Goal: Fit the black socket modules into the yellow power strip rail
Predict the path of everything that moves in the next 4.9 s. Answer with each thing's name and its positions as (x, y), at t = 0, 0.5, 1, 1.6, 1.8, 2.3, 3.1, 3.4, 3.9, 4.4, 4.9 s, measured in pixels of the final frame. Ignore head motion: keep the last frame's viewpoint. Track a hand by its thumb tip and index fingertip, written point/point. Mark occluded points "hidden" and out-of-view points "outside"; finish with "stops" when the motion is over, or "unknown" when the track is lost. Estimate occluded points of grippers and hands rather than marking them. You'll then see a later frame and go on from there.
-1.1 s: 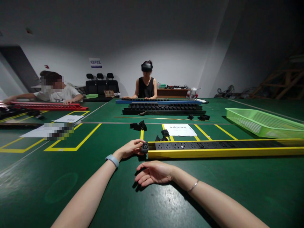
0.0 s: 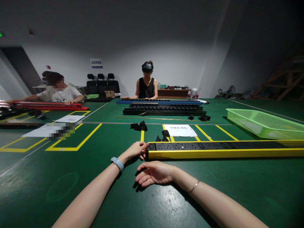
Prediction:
left hand: (150, 143)/(148, 148) (150, 143)/(148, 148) (146, 142)/(146, 146) (146, 142)/(146, 145) (146, 142)/(146, 145) (147, 144)/(147, 146) (148, 152)/(154, 144) (149, 148)/(153, 145) (149, 145)/(152, 146) stops
right hand: (142, 165)/(138, 171) (143, 164)/(138, 171) (142, 165)/(138, 170) (144, 161)/(142, 164) (149, 155)/(142, 148) (151, 155)/(144, 149) (149, 155)/(147, 153) (148, 153)/(147, 153) (148, 152)/(147, 153) (147, 152)/(148, 153) (150, 149)/(151, 152)

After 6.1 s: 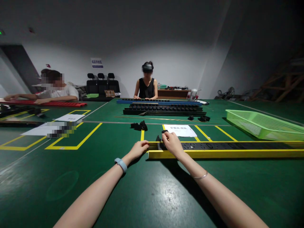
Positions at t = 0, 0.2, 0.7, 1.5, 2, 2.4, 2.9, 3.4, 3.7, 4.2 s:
black socket module: (158, 139) (158, 139) (158, 139) (158, 139) (160, 137) (161, 133) (158, 131) (148, 141) (146, 140) (143, 140)
left hand: (149, 146)/(152, 146) (149, 145)/(152, 146) (149, 145)/(152, 146) (149, 145)/(152, 146) (149, 146)/(152, 144) (147, 143)/(151, 138) (149, 142)/(149, 133) (152, 146)/(147, 131) (150, 143)/(146, 132) (149, 143)/(146, 135)
right hand: (164, 134)/(162, 139) (161, 138)/(158, 137) (160, 143)/(158, 143) (157, 140)/(159, 143) (157, 140)/(160, 140) (159, 140)/(160, 134) (163, 138)/(157, 131) (153, 145)/(147, 139) (155, 142)/(154, 141) (141, 175)/(138, 175)

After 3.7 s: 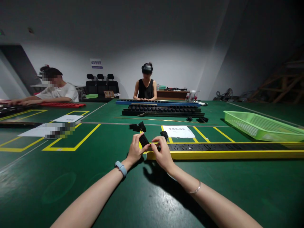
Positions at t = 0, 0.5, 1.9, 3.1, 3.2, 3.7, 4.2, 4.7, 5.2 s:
black socket module: (144, 141) (142, 141) (143, 148) (144, 148) (144, 148) (145, 148) (145, 148) (147, 148) (149, 148)
left hand: (148, 144)/(144, 134) (147, 144)/(144, 136) (147, 151)/(147, 143) (147, 151)/(144, 145) (147, 151)/(144, 145) (143, 146)/(145, 144) (143, 149)/(146, 144) (144, 148)/(146, 144) (147, 148)/(147, 145)
right hand: (153, 144)/(152, 143) (139, 177)/(136, 177) stops

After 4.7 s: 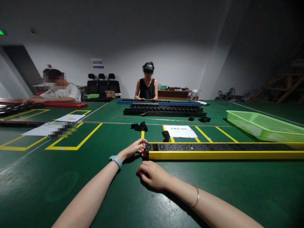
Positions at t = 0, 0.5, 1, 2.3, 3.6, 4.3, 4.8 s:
black socket module: (162, 147) (162, 147) (162, 147) (162, 147) hidden hidden (168, 147)
left hand: (146, 148)/(148, 143) (148, 147)/(148, 144) (150, 147)/(149, 145) (148, 150)/(151, 149) (146, 148)/(148, 152) (147, 147)/(149, 151) (151, 146)/(151, 152)
right hand: (142, 175)/(138, 175) (142, 175)/(138, 175) (142, 175)/(138, 174) (148, 156)/(143, 154) (147, 153)/(145, 152) (146, 152)/(146, 149) (148, 151)/(150, 150)

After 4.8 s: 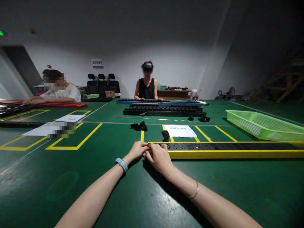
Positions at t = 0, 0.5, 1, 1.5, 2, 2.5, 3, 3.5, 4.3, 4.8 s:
black socket module: (166, 139) (166, 139) (166, 139) (166, 138) (166, 137) (166, 136) (166, 134) (149, 134) (139, 137) (143, 141)
left hand: (150, 146)/(150, 152) (151, 146)/(151, 150) (150, 147)/(150, 151) (148, 148)/(150, 149) (148, 147)/(149, 149) (146, 145)/(149, 144) (145, 145)/(149, 143) (147, 143)/(141, 129) (144, 139)/(138, 132) (147, 142)/(144, 136)
right hand: (148, 151)/(149, 149) (148, 150)/(151, 149) (152, 143)/(153, 146) (166, 138)/(166, 139) (166, 139)/(163, 140) (165, 138)/(167, 137) (165, 138)/(167, 133) (157, 136)/(152, 133) (144, 178)/(134, 182) (142, 172)/(134, 177)

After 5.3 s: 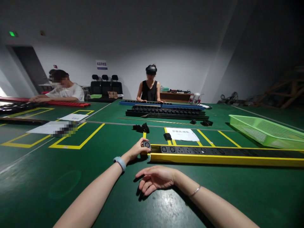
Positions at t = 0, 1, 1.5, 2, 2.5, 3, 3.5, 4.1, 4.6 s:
black socket module: (146, 146) (146, 148) (146, 149) (146, 149) (146, 149) (146, 150) (149, 149) (152, 149) (157, 149)
left hand: (150, 150)/(148, 142) (150, 152)/(149, 146) (150, 154)/(150, 146) (149, 154)/(150, 146) (150, 153)/(151, 145) (149, 149)/(152, 144) (148, 148)/(151, 142) (151, 149)/(153, 148) (154, 150)/(152, 148)

